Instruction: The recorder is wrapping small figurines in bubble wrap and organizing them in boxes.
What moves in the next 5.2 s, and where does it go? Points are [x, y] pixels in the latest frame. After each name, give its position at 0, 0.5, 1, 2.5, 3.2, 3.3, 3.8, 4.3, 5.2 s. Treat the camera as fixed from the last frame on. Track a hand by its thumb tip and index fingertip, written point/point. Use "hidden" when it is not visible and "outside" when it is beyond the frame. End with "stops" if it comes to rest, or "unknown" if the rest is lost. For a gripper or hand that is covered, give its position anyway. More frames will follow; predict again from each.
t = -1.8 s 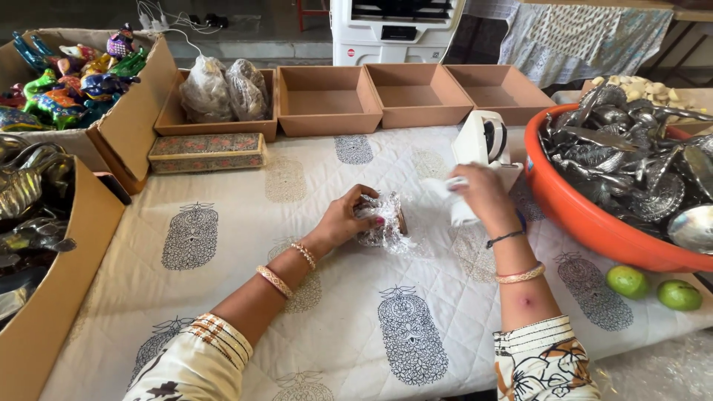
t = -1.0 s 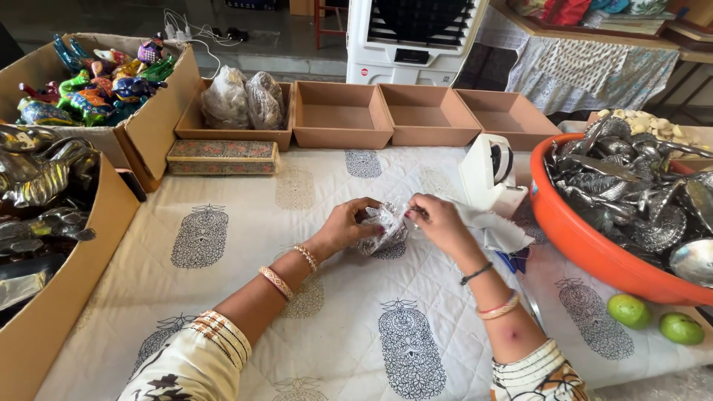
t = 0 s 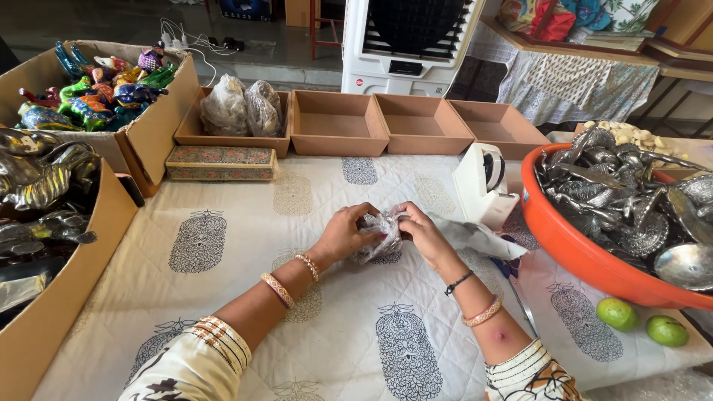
left hand: [382, 237]/[376, 216] [385, 240]/[374, 218] [378, 238]/[371, 229] [386, 217]/[388, 213] [384, 247]/[376, 224] [381, 242]/[376, 223] [385, 237]/[376, 217] [387, 233]/[389, 211] [383, 238]/[392, 222]
right hand: [400, 225]/[391, 216] [385, 224]/[397, 212] [388, 234]/[382, 219] [386, 241]/[393, 201] [388, 236]/[384, 218] [388, 235]/[383, 216] [394, 231]/[386, 223] [392, 231]/[391, 219] [396, 243]/[384, 237]

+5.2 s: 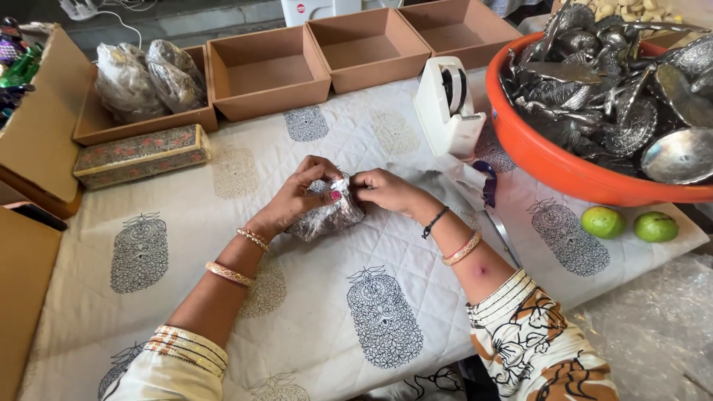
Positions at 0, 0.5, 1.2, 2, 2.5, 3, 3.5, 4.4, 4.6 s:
bubble-wrapped figurine: [328, 213] [322, 218] [311, 229] [309, 245] [310, 241] [318, 231] [323, 230] [319, 239] [320, 240]
left hand: [337, 201]/[343, 179] [340, 206]/[341, 191] [326, 201]/[323, 195] [321, 207]/[316, 201] [320, 203]/[321, 197] [318, 241]/[329, 189] [322, 239]/[333, 192] [325, 236]/[333, 196] [326, 237]/[332, 198]
right hand: [358, 197]/[344, 194] [351, 204]/[339, 193] [330, 200]/[323, 185] [316, 255]/[310, 249] [308, 245]/[300, 229] [320, 232]/[317, 180] [340, 221]/[319, 182] [328, 219]/[325, 206] [329, 219]/[324, 206]

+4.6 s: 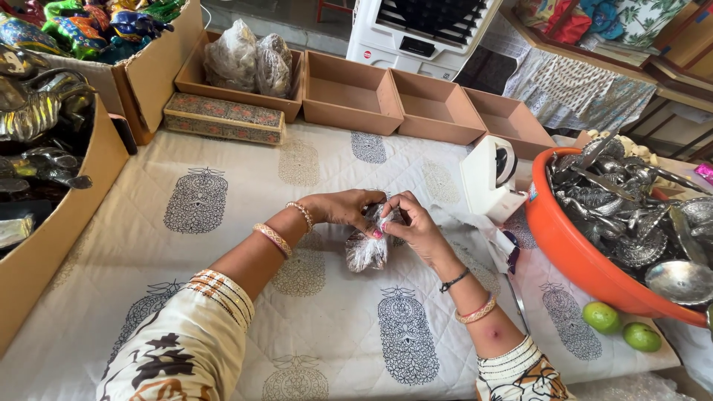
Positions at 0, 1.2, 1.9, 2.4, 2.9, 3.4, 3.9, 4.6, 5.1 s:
left hand: [378, 242]/[388, 214] [384, 237]/[387, 214] [386, 228]/[382, 209] [387, 227]/[382, 208] [386, 225]/[382, 208] [387, 226]/[381, 210] [387, 220]/[384, 208] [386, 221]/[381, 207] [380, 220]/[383, 198]
right hand: [383, 229]/[384, 217] [527, 178]/[524, 182] [511, 182]/[510, 184] [512, 182]/[516, 180] [509, 190]/[518, 181] [509, 196]/[520, 192] [506, 195]/[517, 197] [438, 220]/[444, 214] [380, 236]/[380, 228]

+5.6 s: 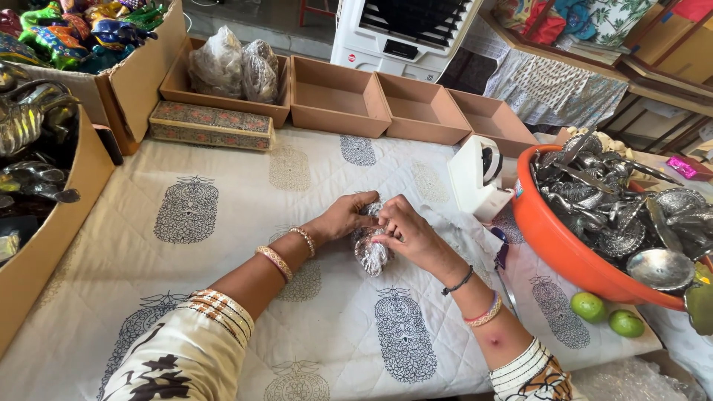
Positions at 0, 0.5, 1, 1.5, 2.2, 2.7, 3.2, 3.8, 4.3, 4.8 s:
left hand: [378, 224]/[378, 209] [377, 224]/[380, 205] [376, 223]/[382, 207] [372, 222]/[381, 203] [389, 233]/[385, 210] [393, 234]/[389, 212] [387, 231]/[385, 218] [385, 234]/[381, 223] stops
right hand: [374, 241]/[382, 220] [377, 240]/[375, 234] [388, 247]/[372, 237] [387, 245]/[373, 235] [393, 220]/[393, 216] [395, 216]/[399, 215] [517, 180]/[518, 182] [511, 176]/[514, 182] [516, 195]/[525, 181] [507, 202]/[513, 199]

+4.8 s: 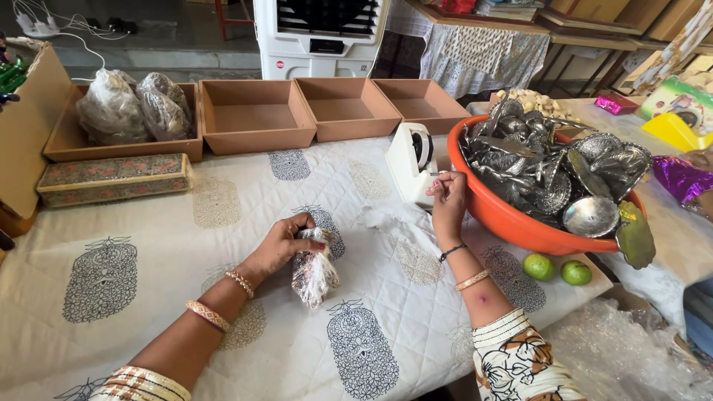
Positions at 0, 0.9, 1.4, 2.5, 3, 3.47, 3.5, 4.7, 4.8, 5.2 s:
right hand: [436, 182]/[441, 179] [400, 196]/[399, 196] [323, 226]/[323, 228] [319, 226]/[319, 225] [319, 232]/[314, 227] [321, 236]/[326, 234] [322, 235]/[326, 234] [340, 248]/[325, 228] [343, 265]/[324, 231] [326, 257]/[321, 249]

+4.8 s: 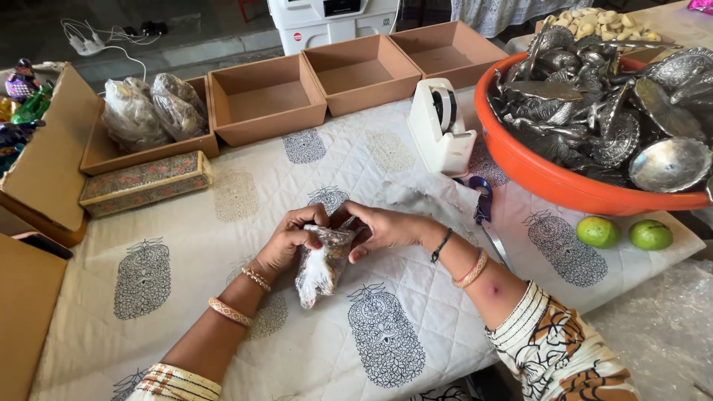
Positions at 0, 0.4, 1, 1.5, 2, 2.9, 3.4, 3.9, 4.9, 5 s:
bubble-wrapped figurine: [321, 265] [322, 268] [329, 255] [329, 231] [328, 228] [321, 217] [278, 201] [303, 211] [340, 220] [348, 217]
left hand: [318, 246]/[319, 232] [315, 249]/[323, 225] [318, 229]/[331, 222] [314, 215]/[332, 212] [312, 216]/[326, 206] [323, 238]/[322, 194] [277, 202]/[290, 196] [294, 208]/[314, 200] [301, 206]/[350, 224] [309, 207]/[338, 232]
right hand: [350, 260]/[332, 224] [334, 253]/[333, 242] [340, 221]/[332, 235] [346, 215]/[331, 231] [346, 215]/[330, 225] [349, 206]/[330, 218] [347, 204]/[333, 214] [326, 239]/[328, 223] [339, 217]/[344, 198] [344, 213]/[349, 192]

